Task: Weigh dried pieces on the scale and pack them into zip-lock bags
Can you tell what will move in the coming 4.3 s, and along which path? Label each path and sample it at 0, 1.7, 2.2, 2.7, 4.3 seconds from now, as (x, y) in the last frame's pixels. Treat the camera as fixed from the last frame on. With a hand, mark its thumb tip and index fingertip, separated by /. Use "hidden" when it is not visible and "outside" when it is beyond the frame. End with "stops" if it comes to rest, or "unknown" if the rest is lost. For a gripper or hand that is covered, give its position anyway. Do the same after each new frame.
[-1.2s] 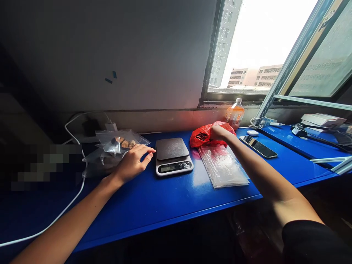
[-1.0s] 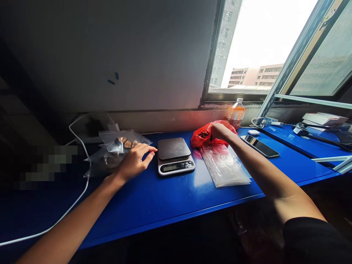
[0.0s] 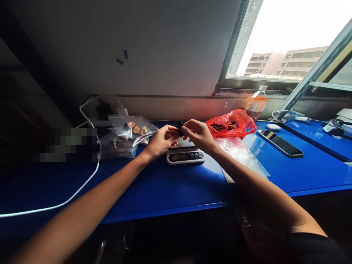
large curled dried peel: (181, 131) (183, 138) stops
left hand: (184, 136)/(178, 133) (163, 134)/(163, 132) (158, 143)/(159, 142) (161, 147)/(162, 147) (162, 147)/(163, 148)
right hand: (179, 129)/(184, 132) (230, 120)/(228, 124) unknown

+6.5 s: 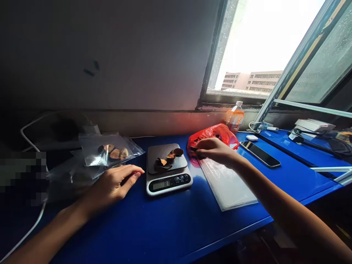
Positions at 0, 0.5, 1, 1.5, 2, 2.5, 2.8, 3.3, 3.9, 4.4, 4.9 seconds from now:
dark dried peel piece: (196, 150) (167, 163) stops
clear zip-lock bag: (228, 183) (228, 183) (228, 183) (228, 183) (222, 179) (120, 219) (128, 192) (131, 194) (128, 197) (125, 198) (124, 197)
left hand: (140, 176)/(144, 175) (140, 177)/(144, 177) (141, 175)/(145, 175) (139, 174)/(144, 174) (138, 174)/(143, 174) (152, 179)/(134, 204) (152, 181)/(144, 210) (151, 183)/(138, 202) (151, 191)/(145, 206) (151, 193)/(144, 208) (150, 192)/(139, 212)
right hand: (197, 153)/(196, 154) (171, 145)/(171, 145) (219, 163)/(214, 164) (218, 160)/(213, 157) (221, 155)/(216, 150) (156, 179)/(152, 166) (150, 191)/(147, 168) (142, 196)/(148, 174) (153, 198)/(155, 194) (154, 197)/(151, 193) (154, 197)/(147, 193)

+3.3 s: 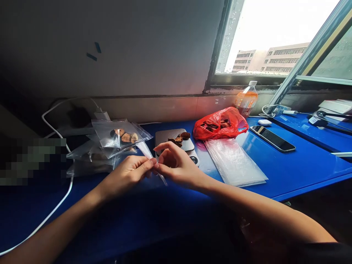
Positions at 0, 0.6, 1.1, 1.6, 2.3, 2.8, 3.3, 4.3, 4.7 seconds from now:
large curled dried peel: (179, 139) (179, 139) (179, 139) (179, 139) (179, 139) (179, 139) (179, 139) (179, 139) (172, 148)
dark dried peel piece: (174, 142) (174, 142) (174, 142) (174, 142) (174, 142) (174, 142) (174, 142) (174, 142) (170, 148)
clear zip-lock bag: (140, 169) (138, 171) (136, 172) (134, 171) (134, 170) (137, 170) (135, 170) (144, 158) (145, 159)
left hand: (158, 161)/(147, 177) (159, 168)/(154, 180) (159, 170)/(153, 182) (158, 168)/(149, 185) (159, 166)/(149, 182) (151, 166)/(139, 181) (147, 167)/(137, 183) (153, 176)/(148, 137) (156, 180)/(149, 137)
right hand: (150, 171)/(155, 153) (161, 174)/(162, 170) (162, 173)/(158, 170) (162, 174)/(155, 170) (161, 173)/(153, 170) (157, 172)/(152, 160) (150, 177)/(149, 151) (180, 141)/(183, 124) (166, 154)/(164, 141)

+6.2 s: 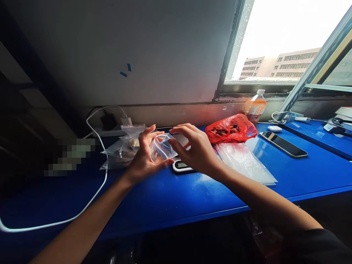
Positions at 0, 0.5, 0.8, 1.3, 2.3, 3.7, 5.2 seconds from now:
large curled dried peel: (176, 145) (166, 179) (181, 182) (179, 186) (189, 199) (127, 143) hidden
dark dried peel piece: (175, 147) (169, 182) (184, 184) (181, 188) (191, 201) (128, 145) hidden
clear zip-lock bag: (162, 149) (170, 170) (185, 168) (182, 170) (190, 182) (128, 133) (130, 146)
left hand: (172, 163)/(154, 127) (148, 133)/(165, 125) (161, 140)/(164, 143) (157, 145)/(158, 155) (166, 152)/(165, 161) (116, 104)/(116, 103) (149, 135)/(148, 133)
right hand: (171, 141)/(169, 136) (177, 135)/(179, 138) (183, 134)/(186, 132) (184, 136)/(183, 132) (179, 152)/(166, 142) (231, 129)/(227, 128) (209, 121)/(209, 121)

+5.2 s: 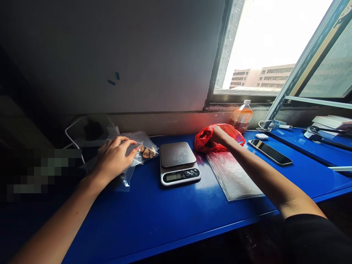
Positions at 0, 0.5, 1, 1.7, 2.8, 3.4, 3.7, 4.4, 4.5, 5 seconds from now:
clear zip-lock bag: (114, 161) (115, 169) stops
tan and brown dried peel: hidden (218, 142) (245, 123) (177, 152) (179, 155) stops
small dried peel piece: hidden hidden hidden hidden hidden hidden (220, 137) (233, 121) (205, 133) (186, 147)
left hand: (137, 147)/(136, 145) (151, 152)/(152, 151) (162, 161)/(165, 160) (175, 154)/(175, 154) (165, 152)/(166, 150) (165, 154)/(166, 157) (166, 155)/(166, 158) stops
right hand: (200, 131)/(200, 130) (220, 142)/(222, 146) (253, 123)/(251, 124) (181, 152)/(178, 150) (232, 123)/(228, 122) (213, 143)/(214, 145) (220, 137)/(219, 139) (231, 121)/(228, 123) (208, 131)/(207, 134) (197, 137)/(196, 141)

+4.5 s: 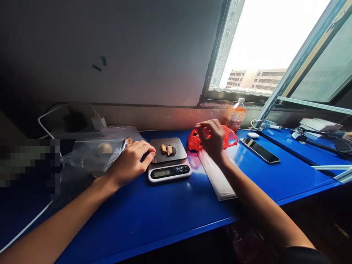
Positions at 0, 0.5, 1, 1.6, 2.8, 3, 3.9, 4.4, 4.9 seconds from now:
small dried peel piece: (196, 128) (177, 142) stops
right hand: (200, 126)/(199, 129) (188, 132)/(188, 136) (210, 139)/(210, 142) (213, 136)/(216, 138) (209, 139)/(208, 139) (210, 140)/(211, 141) unknown

